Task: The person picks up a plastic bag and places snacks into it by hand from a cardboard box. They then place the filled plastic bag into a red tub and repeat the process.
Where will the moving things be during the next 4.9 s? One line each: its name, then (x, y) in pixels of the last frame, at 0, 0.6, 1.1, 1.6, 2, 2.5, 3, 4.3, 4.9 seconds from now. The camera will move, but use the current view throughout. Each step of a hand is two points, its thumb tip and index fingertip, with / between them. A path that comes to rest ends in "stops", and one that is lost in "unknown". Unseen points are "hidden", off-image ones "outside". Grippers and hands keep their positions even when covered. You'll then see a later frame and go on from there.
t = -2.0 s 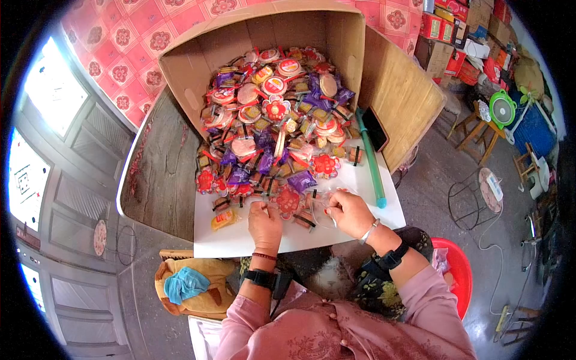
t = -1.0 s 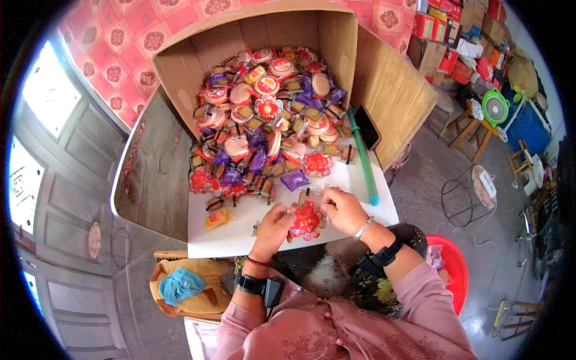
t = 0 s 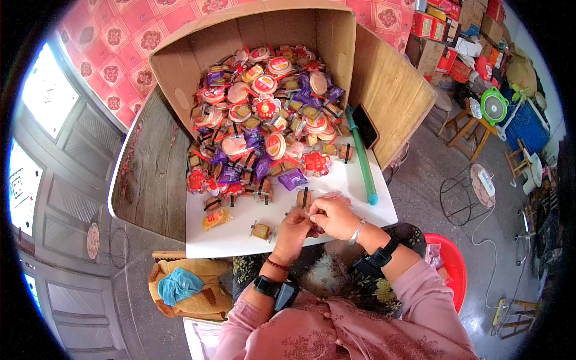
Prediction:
red flower-shaped snack packet: (314, 225) (309, 194) (317, 196) (302, 216) (325, 221) (334, 249) (465, 273) (380, 321) (391, 326)
clear plastic bag: (320, 209) (305, 196) (312, 200) (302, 213) (320, 223) (328, 256) (457, 272) (380, 321) (391, 328)
left hand: (313, 217)/(312, 218) (299, 211)/(297, 210) (303, 211)/(305, 203) (284, 210)/(290, 209) (309, 238)/(315, 230) (303, 249)/(311, 235) (317, 265)/(322, 251) (297, 265)/(297, 259) (296, 267)/(297, 262)
right hand: (313, 214)/(316, 211) (313, 213)/(316, 210) (304, 220)/(307, 217) (315, 206)/(318, 206) (303, 253)/(307, 248) (347, 270)/(340, 251) (463, 282)/(468, 271) (392, 313)/(394, 308) (379, 324)/(386, 315)

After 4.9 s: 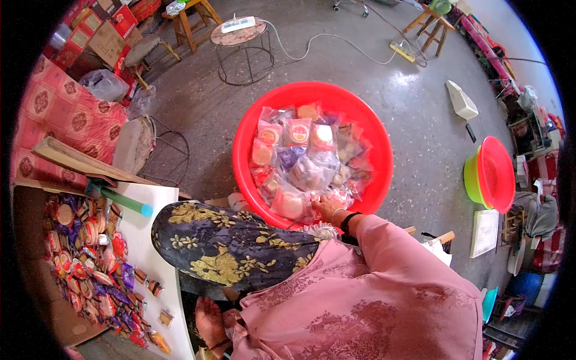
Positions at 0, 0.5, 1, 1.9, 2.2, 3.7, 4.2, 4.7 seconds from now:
left hand: (203, 301)/(202, 294) (211, 304)/(207, 297) (200, 312)/(200, 303) (199, 329)/(197, 324) outside (294, 353)/(296, 354) outside outside
right hand: (321, 213)/(313, 202) (316, 211)/(314, 206) (311, 193)/(307, 188) (106, 278)/(108, 275) (133, 306)/(133, 305) (141, 300)/(140, 299) (142, 303)/(140, 300) (140, 298)/(137, 294)

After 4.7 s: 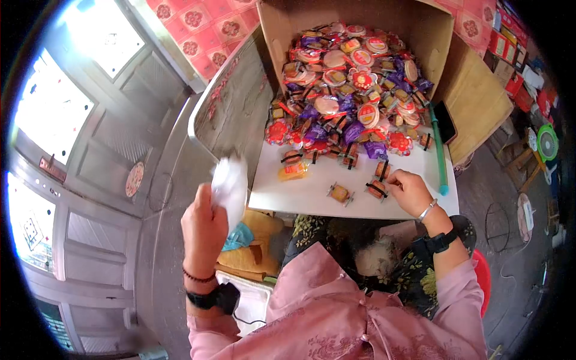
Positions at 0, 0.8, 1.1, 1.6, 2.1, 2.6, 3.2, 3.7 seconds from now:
stack of clear plastic bags: (229, 189) (304, 142) (284, 155) stops
clear plastic bag: hidden hidden hidden hidden (291, 169) (385, 170) (435, 170) (415, 169)
left hand: (216, 203)/(214, 188) (305, 174)/(308, 164) (282, 186)/(285, 172) (288, 189)/(286, 180) (283, 177)/(281, 176) (382, 163)/(383, 165) (430, 162)/(436, 167) (416, 168)/(425, 170)
right hand: (390, 184)/(392, 181) (390, 188)/(392, 186) (390, 191)/(391, 188) (392, 192)/(392, 189) (393, 190)/(395, 188) (404, 172)/(400, 173) (439, 169)/(440, 170) (421, 176)/(422, 176)

